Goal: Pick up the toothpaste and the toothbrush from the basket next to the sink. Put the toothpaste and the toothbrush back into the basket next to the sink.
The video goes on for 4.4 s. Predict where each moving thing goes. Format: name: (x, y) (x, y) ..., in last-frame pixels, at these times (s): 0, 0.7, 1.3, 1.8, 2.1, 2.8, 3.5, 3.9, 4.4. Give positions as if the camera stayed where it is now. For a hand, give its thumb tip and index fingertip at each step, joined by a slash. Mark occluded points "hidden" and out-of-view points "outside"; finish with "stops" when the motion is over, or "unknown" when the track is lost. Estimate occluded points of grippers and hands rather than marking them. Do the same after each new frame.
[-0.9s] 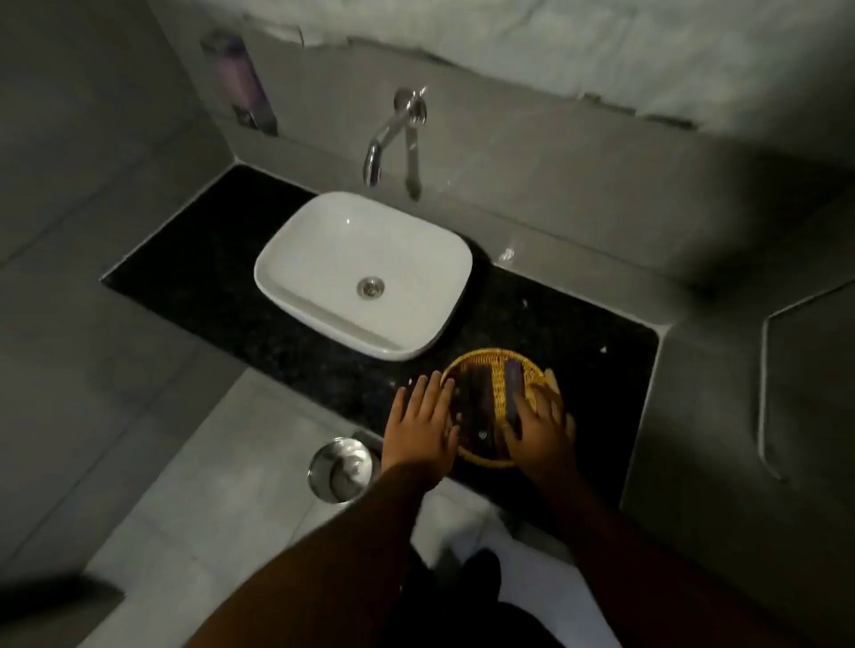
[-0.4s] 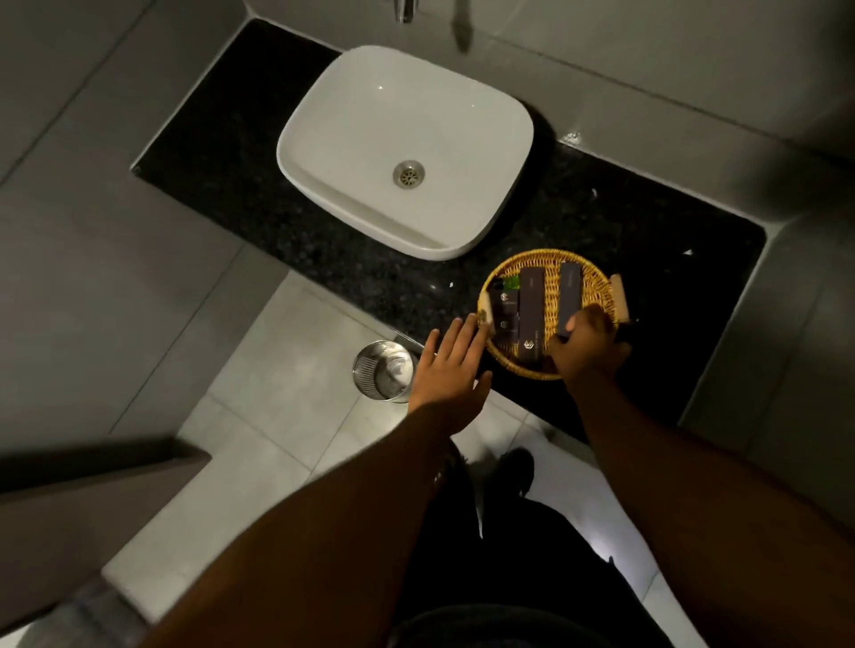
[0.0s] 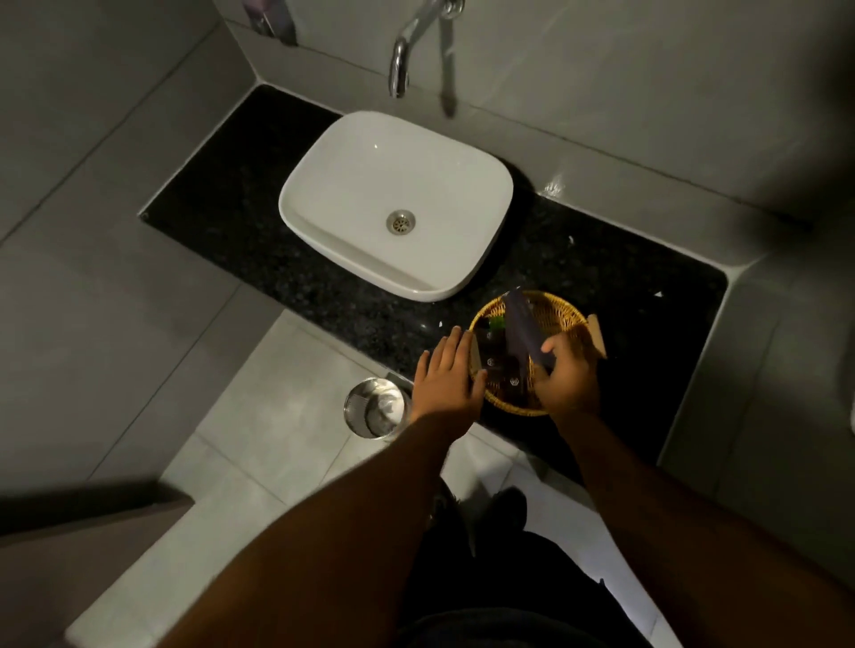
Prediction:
dark slim cardboard box: (528, 329) (520, 340) (502, 342) (494, 326) (506, 310) (458, 370) (435, 357) (444, 351) (398, 386)
small toothpaste tube: hidden hidden hidden hidden hidden hidden (523, 437) (531, 435) (502, 427)
left hand: (484, 367)/(466, 328) (477, 310)/(484, 331) (454, 310)/(460, 333) (495, 312)/(499, 319) (513, 322)/(498, 312) (522, 423)/(515, 368) (482, 416)/(488, 389) (489, 399)/(496, 350) (438, 398)/(438, 374)
right hand: (539, 372)/(546, 355) (544, 366)/(542, 337) (538, 368)/(520, 333) (517, 363)/(515, 327) (524, 307)/(509, 315) (533, 381)/(516, 388) (511, 393)/(497, 428) (517, 395)/(503, 425) (491, 397)/(509, 442)

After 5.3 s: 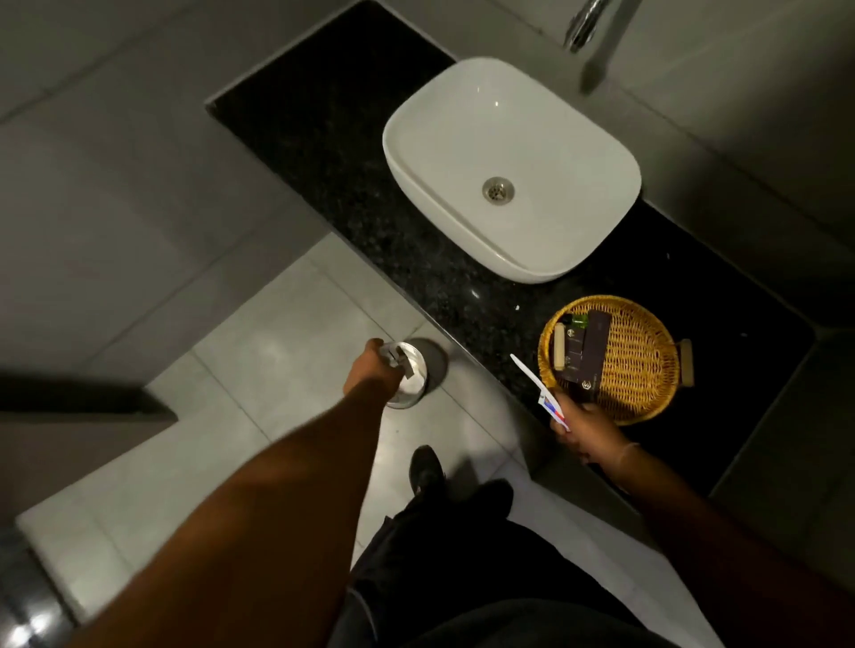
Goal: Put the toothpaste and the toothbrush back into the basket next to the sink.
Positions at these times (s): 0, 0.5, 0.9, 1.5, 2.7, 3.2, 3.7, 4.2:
white toothbrush: (537, 383) (555, 360) (602, 371) (643, 404) (639, 364) (631, 364) (624, 370) (623, 364)
small toothpaste tube: (553, 410) (567, 392) (615, 402) (655, 410) (660, 384) (634, 398) (632, 387) (644, 374)
left hand: (404, 365)/(385, 346) (395, 328)/(392, 310) (586, 343)/(592, 322) (620, 401)/(632, 386) (634, 365)/(622, 366) (630, 365)/(622, 375) (626, 381)/(611, 385) (621, 373)/(610, 383)
right hand: (553, 391)/(557, 424) (566, 370)/(570, 411) (625, 385)/(619, 424) (662, 401)/(654, 428) (680, 391)/(661, 389) (665, 397)/(659, 393) (631, 390)/(626, 409) (620, 398)/(621, 393)

